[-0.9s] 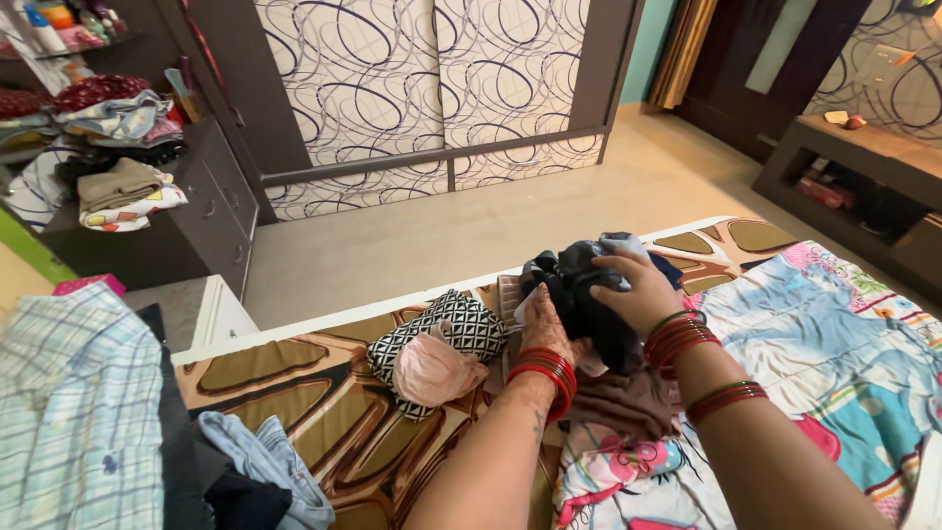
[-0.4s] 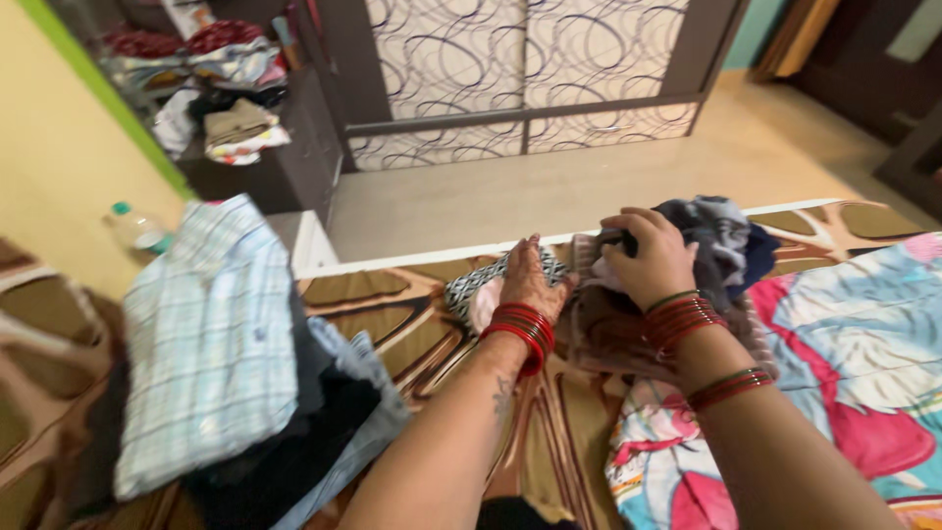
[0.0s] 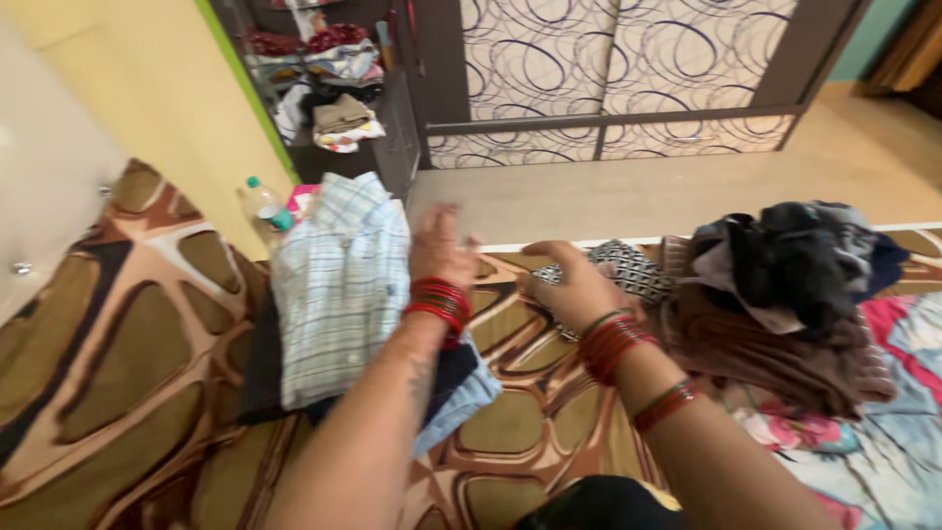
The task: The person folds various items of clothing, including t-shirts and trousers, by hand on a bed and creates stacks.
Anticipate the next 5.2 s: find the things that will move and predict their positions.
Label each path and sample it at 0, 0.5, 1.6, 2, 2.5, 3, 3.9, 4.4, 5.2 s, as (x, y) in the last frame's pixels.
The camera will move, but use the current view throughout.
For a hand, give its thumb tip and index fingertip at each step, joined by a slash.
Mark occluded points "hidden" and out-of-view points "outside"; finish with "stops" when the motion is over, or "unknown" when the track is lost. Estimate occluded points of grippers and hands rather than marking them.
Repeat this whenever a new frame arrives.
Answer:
left hand: (477, 241)/(457, 206) (357, 312)/(333, 283) (359, 314)/(337, 291) (354, 316)/(326, 302) (370, 345)/(340, 321) (453, 344)/(422, 311) (660, 348)/(628, 295) (667, 323)/(630, 274) (526, 309)/(489, 271)
right hand: (527, 280)/(530, 252) (358, 315)/(354, 286) (365, 319)/(365, 288) (413, 332)/(414, 304) (452, 352)/(450, 331) (506, 350)/(510, 326) (683, 326)/(681, 305) (659, 308)/(653, 284) (526, 314)/(526, 289)

